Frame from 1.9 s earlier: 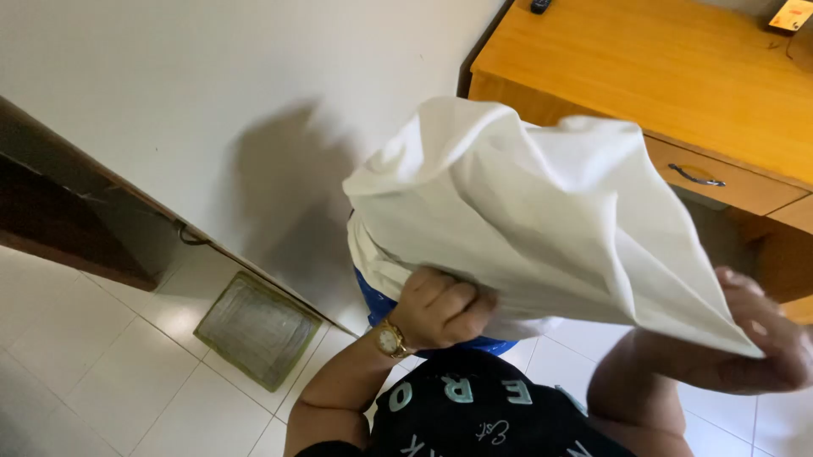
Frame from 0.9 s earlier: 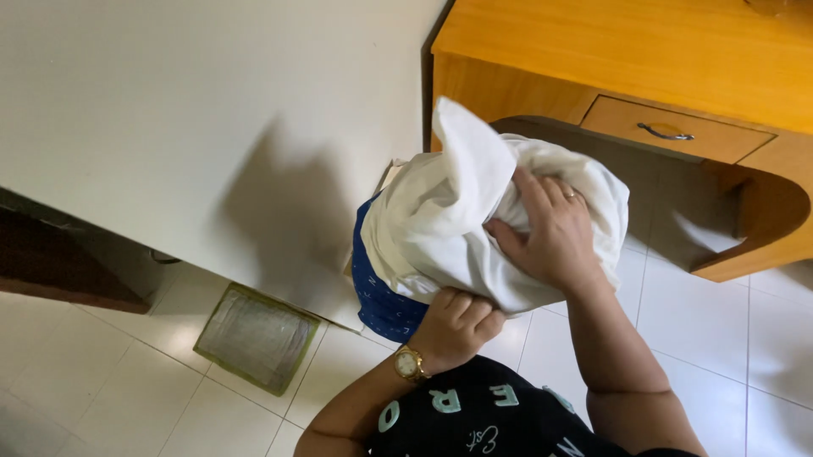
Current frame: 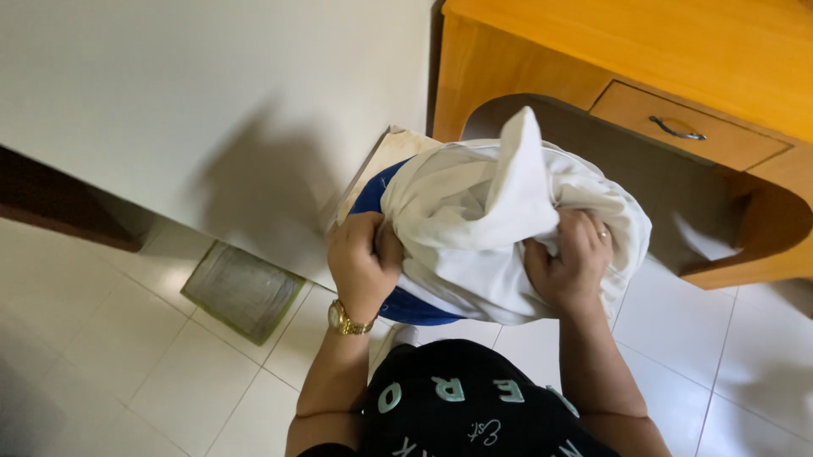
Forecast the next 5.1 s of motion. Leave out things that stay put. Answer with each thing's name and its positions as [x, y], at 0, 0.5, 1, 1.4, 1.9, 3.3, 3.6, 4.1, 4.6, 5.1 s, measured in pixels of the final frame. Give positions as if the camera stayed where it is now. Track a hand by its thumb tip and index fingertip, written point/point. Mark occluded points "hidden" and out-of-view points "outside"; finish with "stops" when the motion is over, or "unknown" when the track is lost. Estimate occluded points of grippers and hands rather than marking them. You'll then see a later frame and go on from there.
white pillowcase: [502, 228] [528, 246] [537, 305] [540, 331] [534, 305] [528, 263] [496, 242] [526, 231] [556, 233] [548, 230]
blue patterned pillow: [404, 298] [374, 246] [387, 231] [418, 240] [408, 203] hidden [400, 339] [405, 331] [442, 306] [438, 307]
left hand: [383, 226]/[384, 223] [375, 260]/[376, 257] [378, 273]/[382, 258] [412, 274]/[418, 274] [376, 220]/[381, 222] [338, 188]/[348, 198] [313, 188]/[334, 190] [342, 187]/[360, 190] [461, 266]/[426, 262] [420, 247]/[412, 256]
right hand: [532, 238]/[551, 217] [603, 262]/[619, 253] [651, 268]/[675, 243] [657, 282]/[657, 244] [680, 156]/[678, 148] [709, 176]/[712, 143] [613, 163]/[614, 151] [532, 302]/[540, 289] [542, 203]/[547, 178] [547, 230]/[540, 204]

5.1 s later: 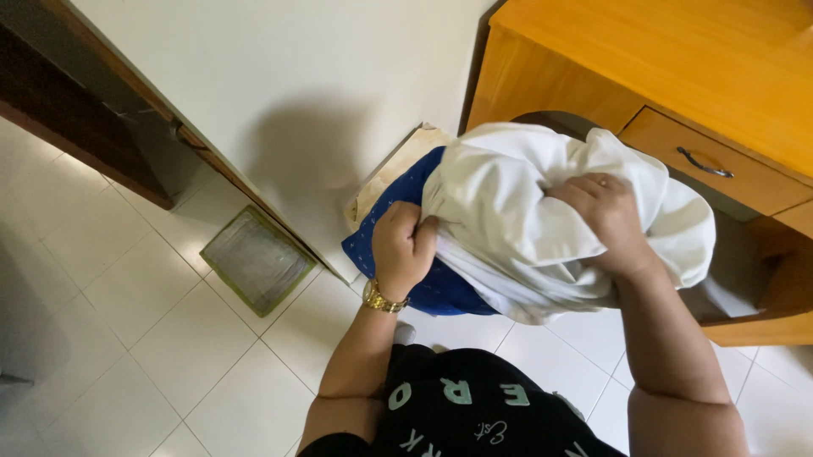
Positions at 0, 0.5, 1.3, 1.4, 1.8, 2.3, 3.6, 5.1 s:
white pillowcase: [553, 218] [552, 248] [481, 233] [467, 228] [473, 195] [485, 174] [526, 171] [443, 201]
blue patterned pillow: [438, 277] [406, 268] [407, 275] [407, 276] [408, 280] [395, 255] [419, 244] hidden
left hand: [431, 217]/[423, 225] [408, 216]/[416, 209] [383, 207]/[382, 201] [373, 207]/[369, 196] [383, 217]/[370, 171] [367, 183]/[367, 173] [403, 233]/[408, 226] [283, 169]/[290, 164]
right hand: [553, 222]/[549, 195] [543, 275]/[527, 254] [528, 300]/[525, 271] [553, 258]/[575, 234] [578, 177]/[598, 160] [637, 212]/[642, 213] [708, 239]/[691, 232] [657, 127]/[613, 148]

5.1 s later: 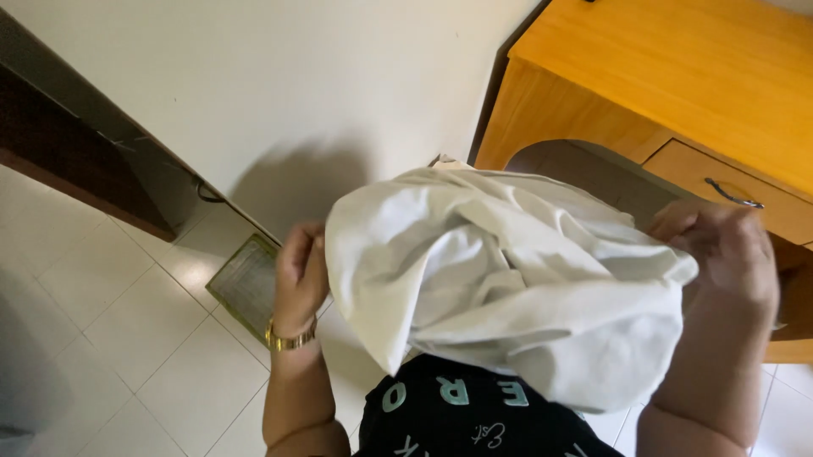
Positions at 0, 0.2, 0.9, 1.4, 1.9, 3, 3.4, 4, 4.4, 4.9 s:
white pillowcase: [508, 279] [508, 277] [527, 223] [520, 178] [492, 132] [489, 155] [589, 112] [415, 190] [417, 182] [407, 205]
blue patterned pillow: hidden hidden [439, 305] [469, 295] [491, 283] [516, 296] [558, 281] [496, 286] [494, 280] [500, 287]
left hand: [325, 239]/[333, 233] [378, 221]/[381, 205] [387, 198]/[392, 192] [473, 246]/[427, 192] [431, 178]/[401, 153] [531, 269]/[526, 261] [603, 240]/[591, 232] [396, 267]/[379, 251] [396, 218]/[388, 215] [402, 279]/[399, 283]
right hand: [746, 212]/[694, 228] [601, 242]/[590, 213] [604, 144]/[597, 135] [608, 174]/[597, 160] [538, 242]/[604, 168] [546, 287]/[556, 258] [606, 270]/[597, 262] [467, 320]/[469, 314] [444, 287]/[440, 242] [458, 302]/[447, 264]

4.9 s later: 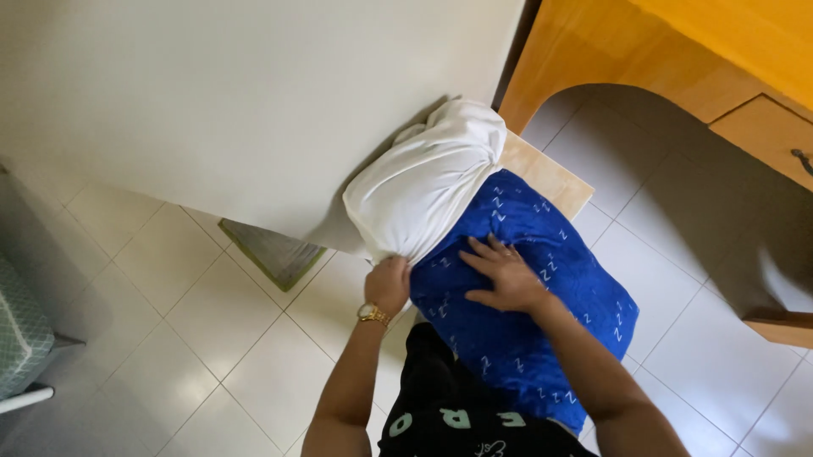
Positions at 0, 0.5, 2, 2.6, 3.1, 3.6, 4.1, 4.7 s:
white pillowcase: [422, 178] [429, 173] [526, 120] [507, 122] [579, 184] [677, 214] [673, 196] [714, 207]
blue patterned pillow: [521, 286] [515, 301] [525, 283] [471, 269] [574, 360] [568, 362] [516, 304] [548, 327]
left hand: [411, 265]/[408, 268] [462, 211]/[448, 199] [501, 270]/[500, 259] [557, 288]/[550, 291] [527, 252]/[512, 233] [573, 301]/[569, 311] [644, 289]/[642, 282] [530, 217]/[513, 143]
right hand: [470, 299]/[463, 254] [557, 274]/[556, 273] [678, 107]/[702, 65] [668, 49]/[669, 40] [771, 166]/[783, 121] outside [668, 213]/[701, 157] [718, 178]/[733, 183]

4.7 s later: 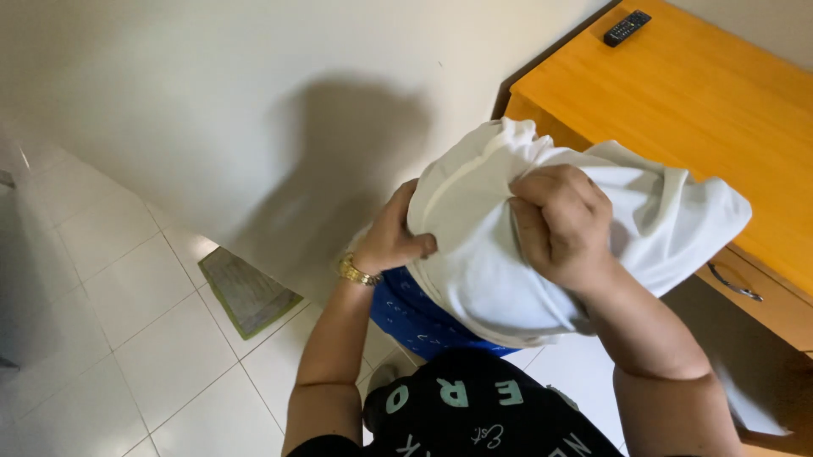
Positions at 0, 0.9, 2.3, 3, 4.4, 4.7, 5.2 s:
white pillowcase: [546, 228] [420, 207] [471, 191] [490, 205] [495, 212] [502, 222] [448, 181]
blue patterned pillow: [426, 317] [378, 345] [357, 310] [375, 310] [367, 301] [360, 310] [364, 308]
left hand: [433, 237]/[427, 179] [334, 139]/[339, 146] [401, 214]/[392, 175] [406, 231]/[406, 215] [413, 214]/[418, 206] [414, 235]/[422, 229] [381, 243]/[370, 240]
right hand: [522, 191]/[521, 189] [427, 293]/[423, 289] [401, 291]/[389, 275] [454, 293]/[467, 278] [504, 328]/[509, 309] [532, 266]/[581, 226] [486, 245]/[492, 216]

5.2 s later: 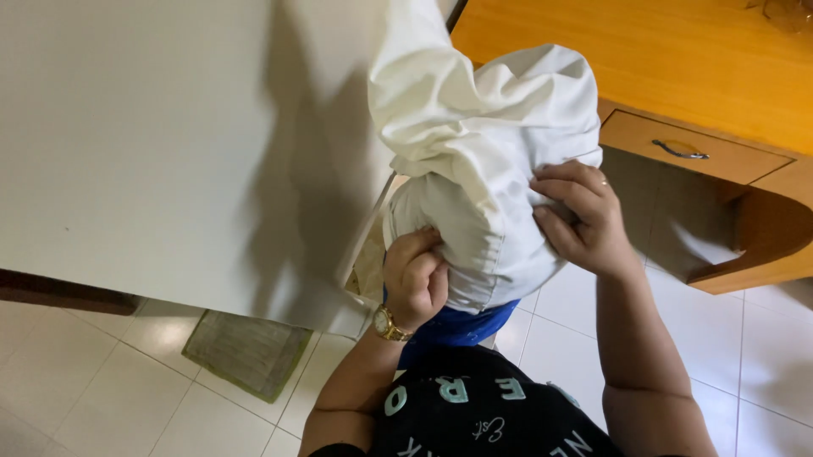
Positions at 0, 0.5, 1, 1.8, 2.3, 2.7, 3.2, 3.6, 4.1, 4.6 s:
white pillowcase: [483, 171] [465, 177] [479, 177] [497, 173] [322, 210] [318, 214] [338, 231] [358, 229] [365, 186] [347, 151]
blue patterned pillow: [457, 324] [455, 326] [442, 335] [457, 326] [439, 322] [446, 306] [449, 296] [455, 291] [451, 295] [415, 271]
left hand: [442, 256]/[433, 257] [428, 272]/[424, 274] [407, 261]/[401, 256] [428, 265]/[427, 259] [372, 285]/[356, 289] [356, 272]/[350, 269] [384, 316]/[386, 314] [417, 320]/[416, 315] [381, 283]/[315, 279] [320, 285]/[282, 279]
right hand: [539, 215]/[538, 187] [565, 185]/[550, 175] [458, 264]/[488, 247] [475, 271]/[480, 265] [386, 255]/[385, 245] [395, 160]/[381, 157] [433, 226]/[430, 217] [451, 226]/[450, 224] [458, 209]/[469, 205] [440, 197]/[457, 198]

